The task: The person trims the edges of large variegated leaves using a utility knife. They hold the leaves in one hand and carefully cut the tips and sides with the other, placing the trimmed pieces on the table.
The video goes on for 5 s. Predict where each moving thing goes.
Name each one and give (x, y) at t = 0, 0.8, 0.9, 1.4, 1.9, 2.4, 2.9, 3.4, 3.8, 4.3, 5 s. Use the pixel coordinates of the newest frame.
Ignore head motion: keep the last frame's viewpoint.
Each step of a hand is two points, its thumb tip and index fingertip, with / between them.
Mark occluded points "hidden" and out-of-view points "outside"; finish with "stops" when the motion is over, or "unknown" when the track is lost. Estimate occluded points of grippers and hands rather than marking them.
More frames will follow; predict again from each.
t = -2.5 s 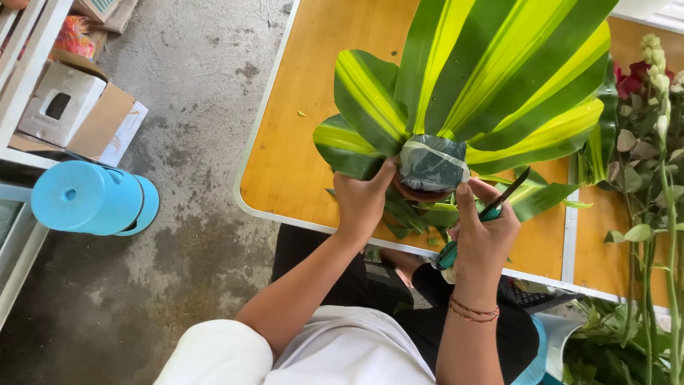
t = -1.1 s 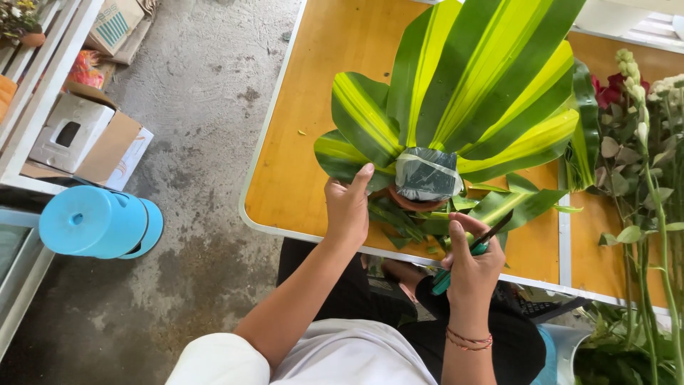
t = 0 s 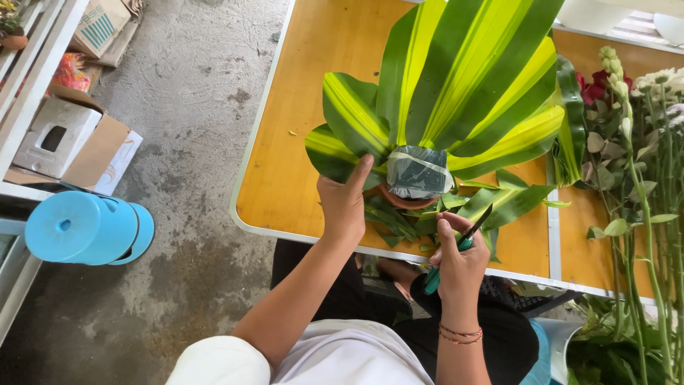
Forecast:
green-handled utility knife: (462, 245) (462, 246) (462, 245) (466, 247) (460, 207) stops
short rounded variegated leaf: (337, 155) (336, 155) (337, 155) (336, 155) (334, 152) (323, 139) (326, 143) (330, 145) (334, 150) (335, 154) (339, 155)
left hand: (374, 152)/(353, 143) (366, 166)/(352, 160) (373, 168)/(357, 161) (366, 170)/(355, 162) (367, 183)/(358, 175) (367, 154)/(360, 146) (370, 162)/(366, 158) (373, 164)/(371, 160) (374, 168)/(374, 171) (375, 174)/(374, 172) (349, 172)/(322, 155)
right hand: (445, 222)/(444, 218) (445, 223)/(445, 217) (445, 223)/(445, 218) (448, 224)/(451, 220) (441, 180)/(446, 181) (441, 180)/(442, 184) stops

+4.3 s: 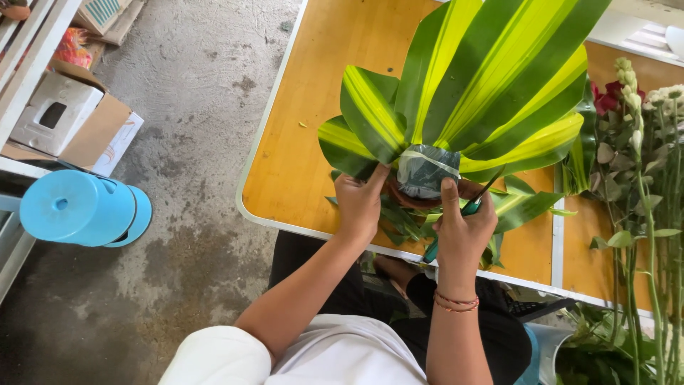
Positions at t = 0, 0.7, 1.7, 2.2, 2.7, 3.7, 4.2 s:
green-handled utility knife: (469, 210) (468, 210) (472, 212) (471, 210) (473, 208) (479, 213) (598, 259)
short rounded variegated leaf: (346, 148) (352, 149) (367, 156) (367, 156) (353, 147) (326, 139) (351, 153)
left hand: (385, 171)/(384, 169) (361, 167)/(333, 148) (390, 67)/(386, 55) (321, 124)/(272, 106) (381, 168)/(373, 157) (332, 157)/(327, 150) (354, 168)/(343, 156)
right hand: (450, 180)/(452, 187) (451, 180)/(452, 187) (452, 183)/(454, 195) (454, 181)/(455, 188) (455, 179)/(455, 188) (461, 183)/(458, 191) (574, 235)/(581, 237)

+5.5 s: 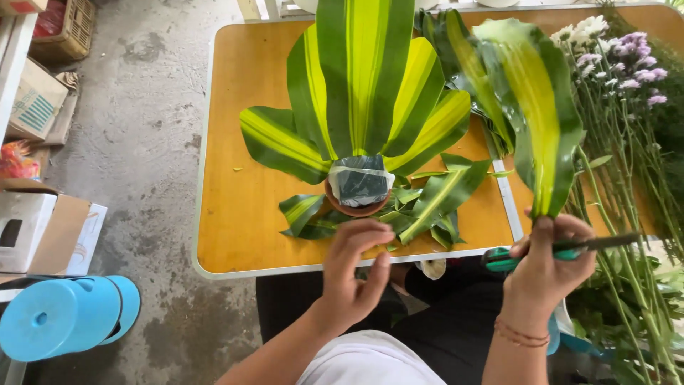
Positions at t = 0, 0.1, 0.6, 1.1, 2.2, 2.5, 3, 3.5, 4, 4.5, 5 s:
green-handled utility knife: (561, 251) (545, 280) (456, 254) (417, 236) (509, 286) (505, 277) (516, 267) (555, 289) (466, 284) (461, 282) (488, 268)
long variegated leaf: (534, 112) (532, 134) (310, 224) (291, 210) (566, 266) (559, 260) (504, 271) (483, 277) (454, 284) (430, 293) (432, 271)
left hand: (389, 252)/(394, 238) (430, 265)/(429, 213) (285, 216)/(267, 188) (257, 204)/(244, 180) (499, 283)/(512, 261) (508, 282)/(506, 263) (481, 279)/(488, 264) (461, 264)/(473, 248) (462, 280)/(466, 268) (444, 283)/(448, 272) (422, 269)/(420, 263)
right hand: (546, 215)/(552, 224) (527, 248)/(536, 258) (424, 245)/(426, 239) (389, 232)/(390, 233) (520, 297)/(531, 299) (515, 293)/(529, 295) (523, 284)/(526, 274) (510, 277)/(517, 270) (463, 304)/(492, 284) (470, 302)/(487, 285) (498, 286)/(482, 279)

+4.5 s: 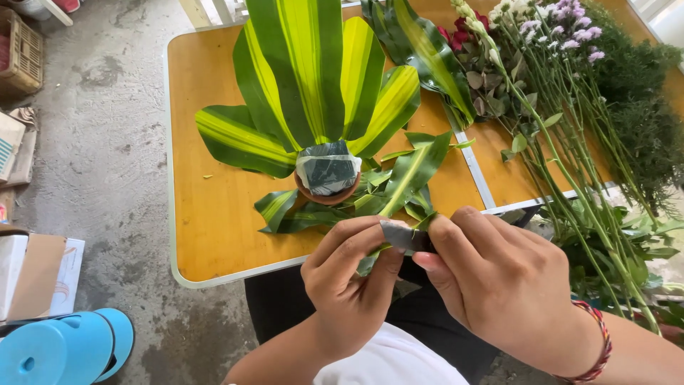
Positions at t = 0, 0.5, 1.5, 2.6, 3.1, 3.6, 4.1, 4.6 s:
green-handled utility knife: (415, 240) (445, 227) (474, 222) (417, 229) (427, 226) (421, 227) (428, 245) (387, 248)
long variegated leaf: (383, 251) (386, 233) (393, 239) (389, 253) (396, 242) (386, 234) (348, 204) (307, 196)
left hand: (396, 241)/(399, 230) (376, 232)/(372, 226) (405, 214)/(399, 201) (401, 232)/(406, 222) (402, 233)/(403, 224) (381, 231)/(378, 225) (318, 207)/(286, 147) (338, 229)/(343, 238)
right hand: (422, 255)/(441, 240) (453, 241)/(443, 239) (462, 234)/(470, 206) (427, 245)/(434, 228) (437, 239)/(429, 228) (431, 230)/(408, 228) (383, 240)/(398, 243) (355, 240)/(360, 233)

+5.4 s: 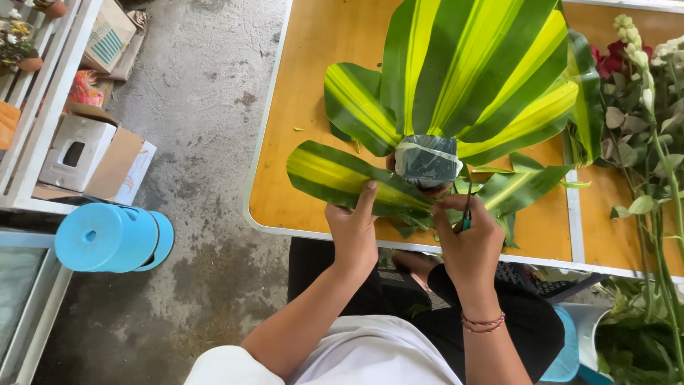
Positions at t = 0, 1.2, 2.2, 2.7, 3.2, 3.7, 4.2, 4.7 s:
green-handled utility knife: (466, 219) (455, 246) (455, 240) (441, 253) (481, 274) (496, 258) (501, 259) (469, 256)
long variegated leaf: (353, 182) (374, 215) (372, 222) (365, 211) (383, 226) (402, 189) (391, 198) (366, 207)
left hand: (377, 177)/(358, 166) (447, 230)/(452, 229) (451, 230)/(450, 232) (439, 222)/(433, 223) (450, 250)/(425, 182) (460, 222)/(432, 222) (436, 217)/(420, 192) (406, 226)/(401, 209)
right hand: (442, 209)/(443, 203) (472, 245)/(441, 251) (466, 246)/(446, 277) (450, 256)/(420, 275) (460, 252)/(459, 243) (450, 248)/(459, 234) (472, 238)/(475, 226) (434, 243)/(442, 247)

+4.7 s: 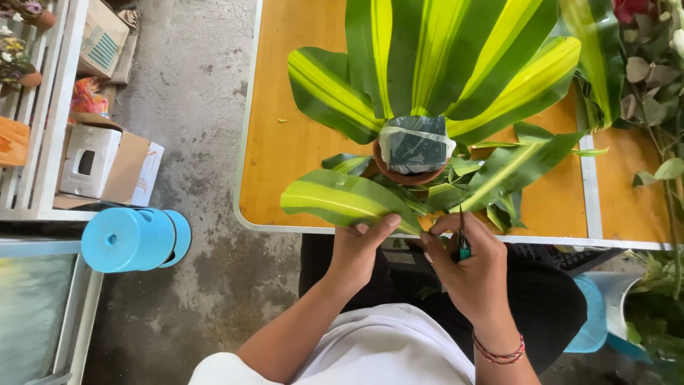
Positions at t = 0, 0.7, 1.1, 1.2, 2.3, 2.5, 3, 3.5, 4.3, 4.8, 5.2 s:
green-handled utility knife: (463, 246) (398, 268) (405, 263) (402, 262) (474, 264) (488, 259) (460, 263) (450, 260) (456, 277) (459, 290) (524, 300)
long variegated leaf: (351, 201) (287, 150) (314, 119) (317, 119) (361, 200) (376, 192) (378, 206) (379, 215) (382, 219) (402, 227) (389, 203)
left hand: (395, 218)/(389, 199) (299, 163)/(299, 177) (313, 115)/(306, 120) (313, 112)/(311, 112) (408, 253)/(338, 151) (422, 226)/(397, 158) (428, 219)/(433, 213) (427, 221)/(432, 215) (447, 216)/(448, 219) (468, 218)/(468, 221) (449, 210)/(450, 207)
right hand: (425, 234)/(433, 238) (364, 251)/(370, 246) (374, 246)/(382, 248) (372, 246)/(378, 249) (434, 243)/(444, 234) (442, 247)/(451, 234) (471, 244)/(438, 251) (456, 240)/(427, 248) (467, 244)/(434, 260) (470, 249)/(443, 274) (476, 274)/(491, 269)

